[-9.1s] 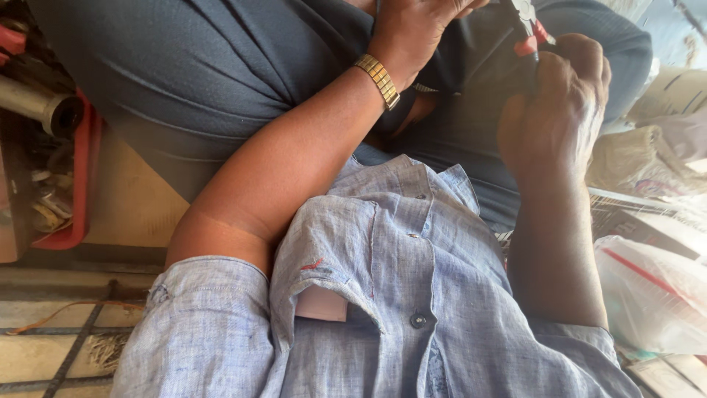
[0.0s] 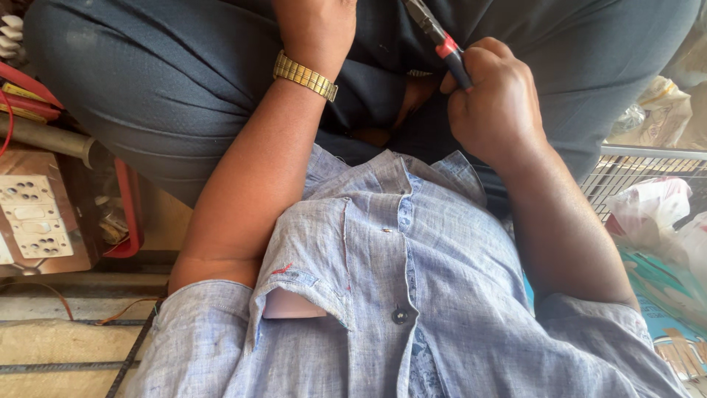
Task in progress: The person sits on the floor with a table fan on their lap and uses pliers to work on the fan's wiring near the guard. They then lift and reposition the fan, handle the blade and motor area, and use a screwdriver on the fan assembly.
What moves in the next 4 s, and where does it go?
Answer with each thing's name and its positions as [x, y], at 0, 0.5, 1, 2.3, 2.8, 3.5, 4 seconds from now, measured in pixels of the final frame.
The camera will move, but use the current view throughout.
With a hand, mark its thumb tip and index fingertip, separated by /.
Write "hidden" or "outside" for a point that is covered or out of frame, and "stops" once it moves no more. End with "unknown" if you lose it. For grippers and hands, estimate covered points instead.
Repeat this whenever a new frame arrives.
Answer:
red and blue handled pliers: [444, 46] [423, 51] [438, 45] [456, 60] [466, 32] [471, 36] [612, 62]
right hand: [465, 90]/[456, 87] [448, 97]/[449, 86] [453, 89]/[454, 83] [459, 115]/[452, 95] [479, 86]/[480, 65] [486, 92]/[481, 64] [538, 108]/[536, 73]

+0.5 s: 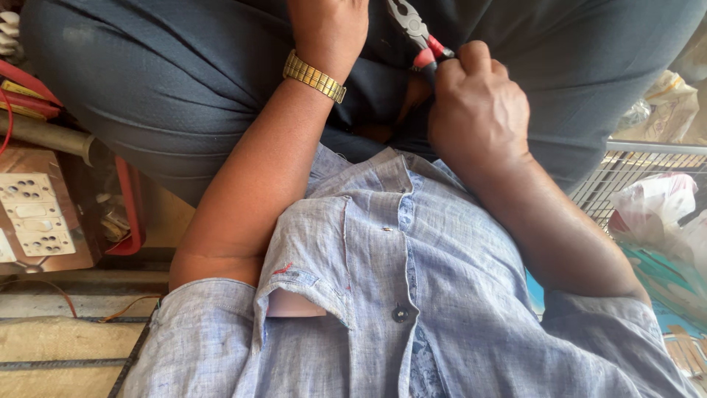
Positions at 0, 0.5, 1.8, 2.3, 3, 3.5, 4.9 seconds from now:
red and blue handled pliers: [424, 46] [438, 40] [453, 54] [466, 26] [471, 31] [592, 51] [422, 74]
right hand: [450, 93]/[451, 82] [455, 85]/[457, 79] [461, 111]/[454, 91] [482, 82]/[483, 61] [489, 87]/[484, 59] [542, 104]/[541, 68] [419, 124]/[405, 83]

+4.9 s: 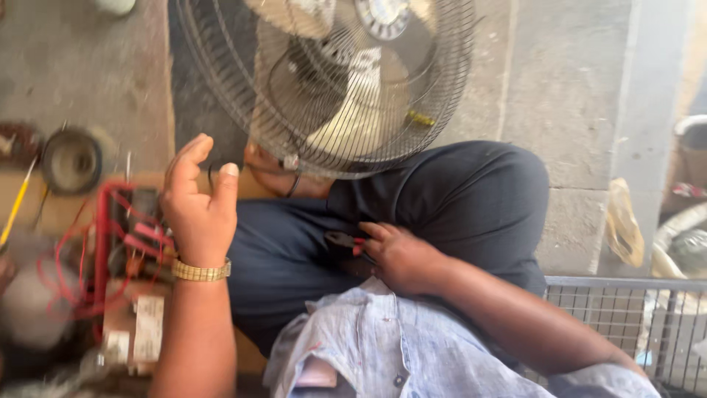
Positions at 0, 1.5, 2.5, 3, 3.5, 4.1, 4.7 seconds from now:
round wire front fan guard: [353, 61] [482, 14] [540, 51] [575, 74] [578, 79] [531, 56] [504, 28]
table fan with metal blades and rear guard: [326, 66] [326, 66] [326, 66] [326, 66] [316, 40] [295, 62] [302, 64]
left hand: [232, 162]/[208, 139] outside outside outside [197, 104]/[164, 80] [225, 166]/[223, 156] [227, 169]/[224, 162]
right hand: [372, 271]/[359, 246] outside/[546, 5] unknown

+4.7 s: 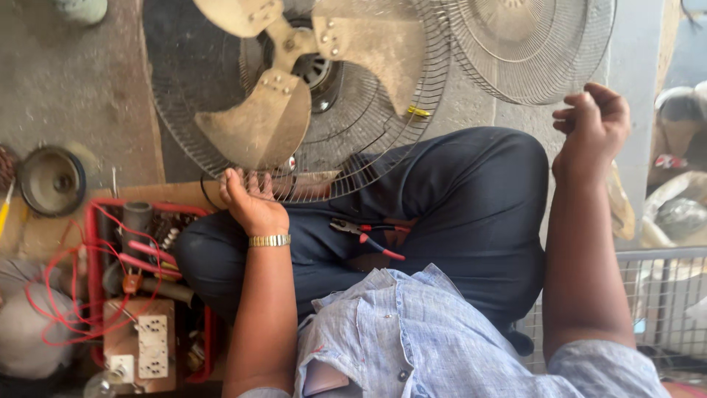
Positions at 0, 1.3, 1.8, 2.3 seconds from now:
table fan with metal blades and rear guard: [298, 61] hidden [310, 93] [309, 95]
right hand: [583, 95]/[589, 86] [383, 230]/[381, 200] stops

